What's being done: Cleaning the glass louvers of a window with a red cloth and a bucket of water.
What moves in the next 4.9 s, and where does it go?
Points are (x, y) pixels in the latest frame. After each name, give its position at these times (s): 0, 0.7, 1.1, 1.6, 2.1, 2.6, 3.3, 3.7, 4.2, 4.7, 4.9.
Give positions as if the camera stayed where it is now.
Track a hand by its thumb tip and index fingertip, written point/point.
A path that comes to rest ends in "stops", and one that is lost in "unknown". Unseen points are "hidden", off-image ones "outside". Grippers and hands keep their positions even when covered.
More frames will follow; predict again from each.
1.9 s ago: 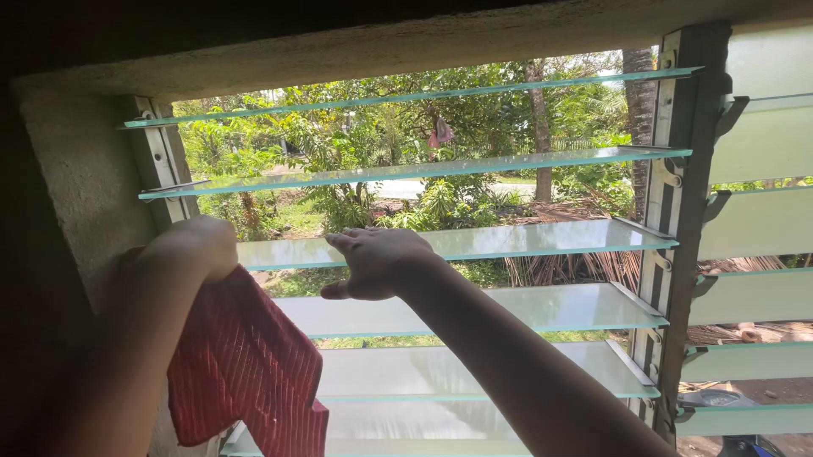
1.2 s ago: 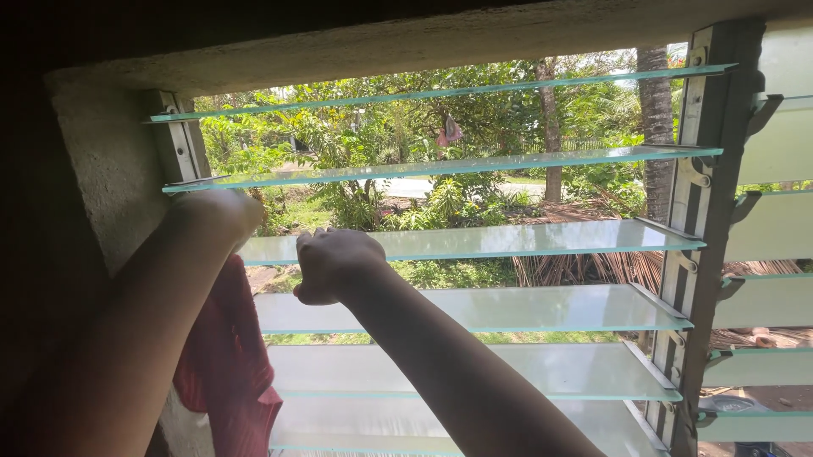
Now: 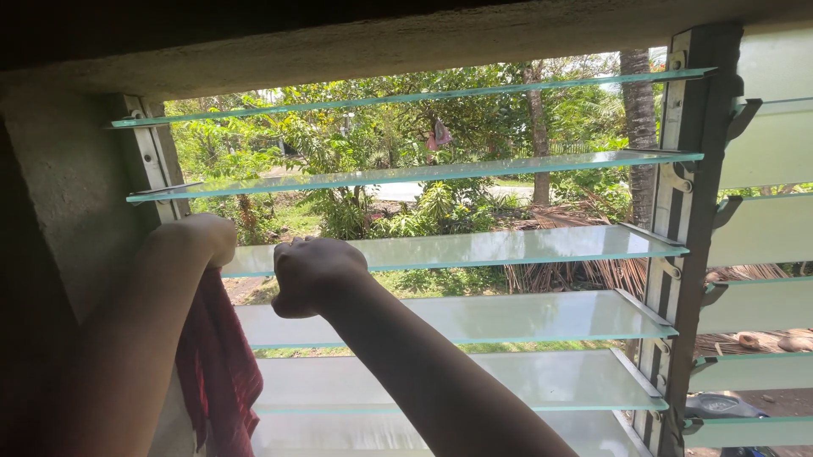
red cloth: (218, 363) (217, 366) (228, 364) (224, 368) (219, 378) (132, 394) (138, 372) (138, 381) (161, 385) (216, 389) (245, 376)
left hand: (214, 250)/(219, 250) (211, 248)/(217, 250) (211, 249)/(218, 246) (225, 248)/(226, 248) (215, 252)/(224, 248) (164, 262)/(163, 269) (147, 251)/(167, 243) (144, 251)/(165, 246) (163, 263)/(165, 257) (222, 256)/(238, 251) (216, 239)/(227, 233)
right hand: (290, 298)/(293, 266) (293, 293)/(296, 264) (288, 296)/(297, 264) (287, 296)/(294, 264) (286, 297)/(295, 262) (287, 296)/(297, 260) (288, 291)/(292, 257) (287, 288)/(293, 259) (283, 291)/(291, 255) (277, 277)/(256, 224) (304, 294)/(282, 253)

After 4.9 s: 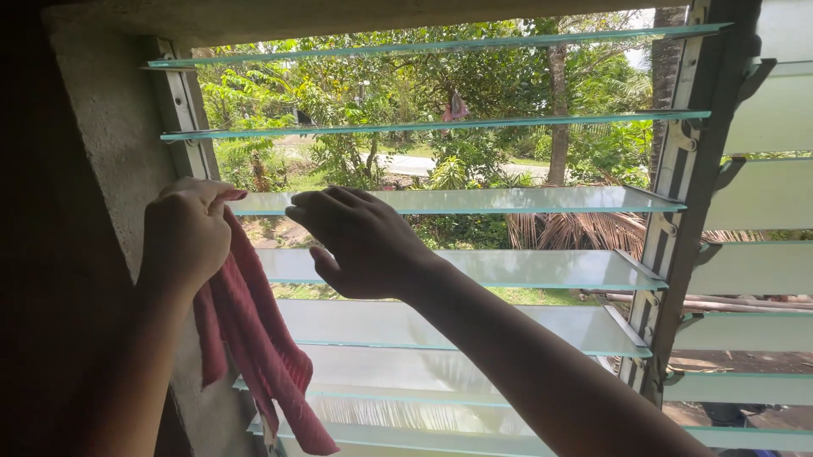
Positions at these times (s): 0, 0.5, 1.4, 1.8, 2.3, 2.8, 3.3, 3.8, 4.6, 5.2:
red cloth: (254, 328) (278, 330) (181, 391) (207, 381) (235, 374) (244, 375) (243, 376) (243, 383) (214, 383) (209, 409)
left hand: (226, 195)/(236, 189) (255, 214)/(289, 201) (173, 264)/(184, 255) (187, 259)/(189, 258) (264, 261)/(250, 268) (240, 243)/(237, 244) (245, 246)/(246, 243) (246, 249)/(253, 244) (210, 270)/(214, 262) (221, 260)/(205, 260)
right hand: (311, 250)/(290, 209) (432, 266)/(418, 241) (361, 306)/(350, 238) (311, 306)/(299, 239) (314, 308)/(302, 243) (319, 304)/(308, 239) (319, 305)/(311, 239) stops

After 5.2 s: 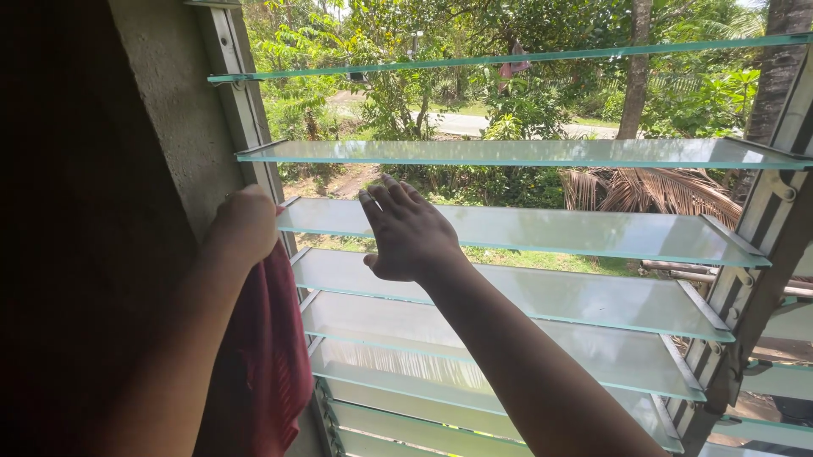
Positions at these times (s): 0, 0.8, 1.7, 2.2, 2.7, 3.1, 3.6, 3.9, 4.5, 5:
red cloth: (269, 343) (298, 339) (327, 313) (362, 358) (332, 407) (327, 443) outside outside outside outside
left hand: (279, 209)/(264, 208) (327, 219)/(320, 224) (323, 216)/(337, 199) (294, 277)/(274, 266) (318, 336)/(301, 311) (313, 369)/(311, 354) (309, 397)/(306, 394) outside outside outside
right hand: (366, 258)/(366, 188) (369, 258)/(368, 182) (329, 298)/(342, 267) (356, 255)/(342, 262) (320, 346)/(308, 324) (341, 382)/(327, 362) (336, 416)/(324, 398) outside outside outside

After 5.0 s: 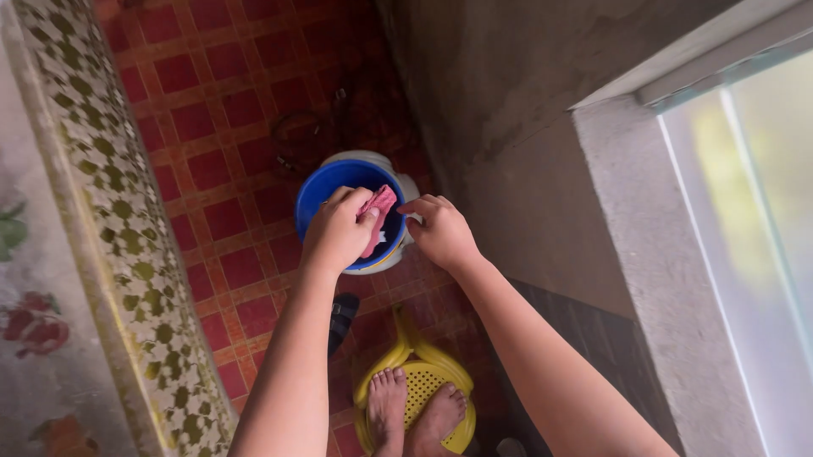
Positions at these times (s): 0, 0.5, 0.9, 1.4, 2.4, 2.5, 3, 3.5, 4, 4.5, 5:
red cloth: (377, 216) (355, 190) (353, 191) (348, 196) (377, 195) (382, 195) (382, 198) (392, 203) (402, 208) (413, 214) (546, 236)
left hand: (374, 210)/(374, 196) (367, 223)/(375, 215) (379, 227)/(379, 202) (382, 212)/(377, 216) (354, 183)/(365, 185) (350, 184)/(367, 185) (370, 186)/(384, 185) (375, 197)/(383, 195) (377, 192)/(387, 198) (398, 190)/(401, 204) (534, 176)/(532, 165)
right hand: (412, 223)/(401, 211) (404, 219)/(392, 200) (407, 220)/(393, 200) (398, 214)/(383, 179) (361, 196)/(376, 172) (369, 195)/(377, 184) (385, 185)/(388, 179) (380, 193)/(382, 200) (391, 195)/(394, 203) (415, 197)/(414, 197) (558, 223)/(560, 194)

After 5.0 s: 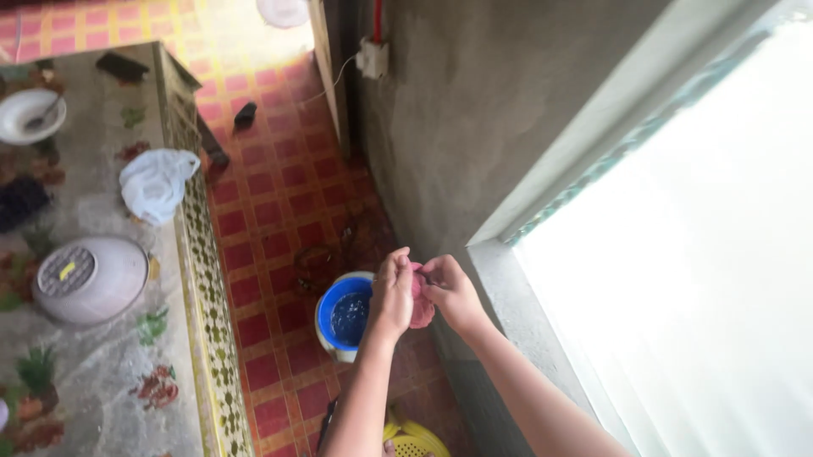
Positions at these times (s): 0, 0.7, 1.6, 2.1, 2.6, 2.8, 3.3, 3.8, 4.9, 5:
red cloth: (419, 298) (759, 313) (781, 293) outside (807, 42) (792, 62) (725, 81) (750, 71) (709, 60) (687, 75)
left hand: (401, 260)/(406, 252) (789, 247)/(722, 210) outside outside outside outside outside outside outside outside
right hand: (427, 288)/(426, 270) (797, 320)/outside outside outside outside outside outside outside outside outside

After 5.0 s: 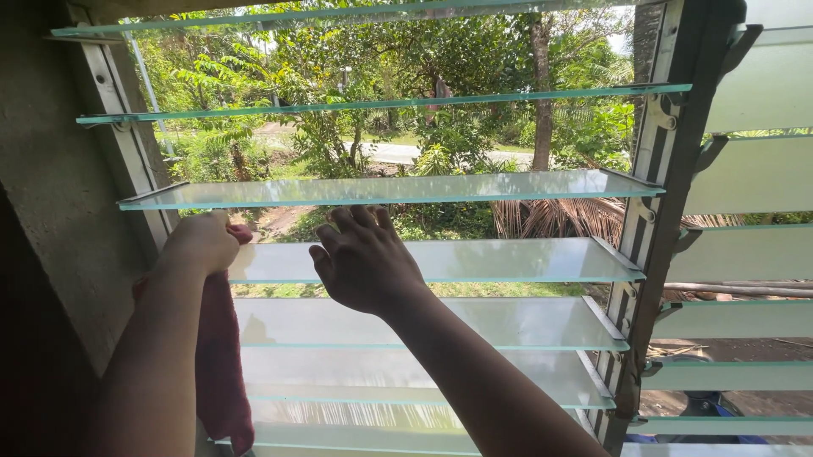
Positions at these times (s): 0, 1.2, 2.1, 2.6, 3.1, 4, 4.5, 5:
red cloth: (221, 336) (252, 341) (282, 350) (304, 354) (306, 365) (273, 373) (265, 350) (242, 322)
left hand: (237, 236)/(236, 230) (267, 247)/(289, 238) (279, 229)/(269, 231) (314, 251)/(322, 248) (303, 233)/(328, 242) (252, 325)/(247, 330) (262, 241)/(251, 243) (259, 236)/(236, 240)
right hand: (314, 253)/(324, 229) (320, 249)/(325, 223) (318, 246)/(323, 224) (321, 248)/(324, 228) (332, 229)/(315, 223) (302, 291)/(299, 287) (288, 296)/(289, 252) (399, 246)/(396, 218)

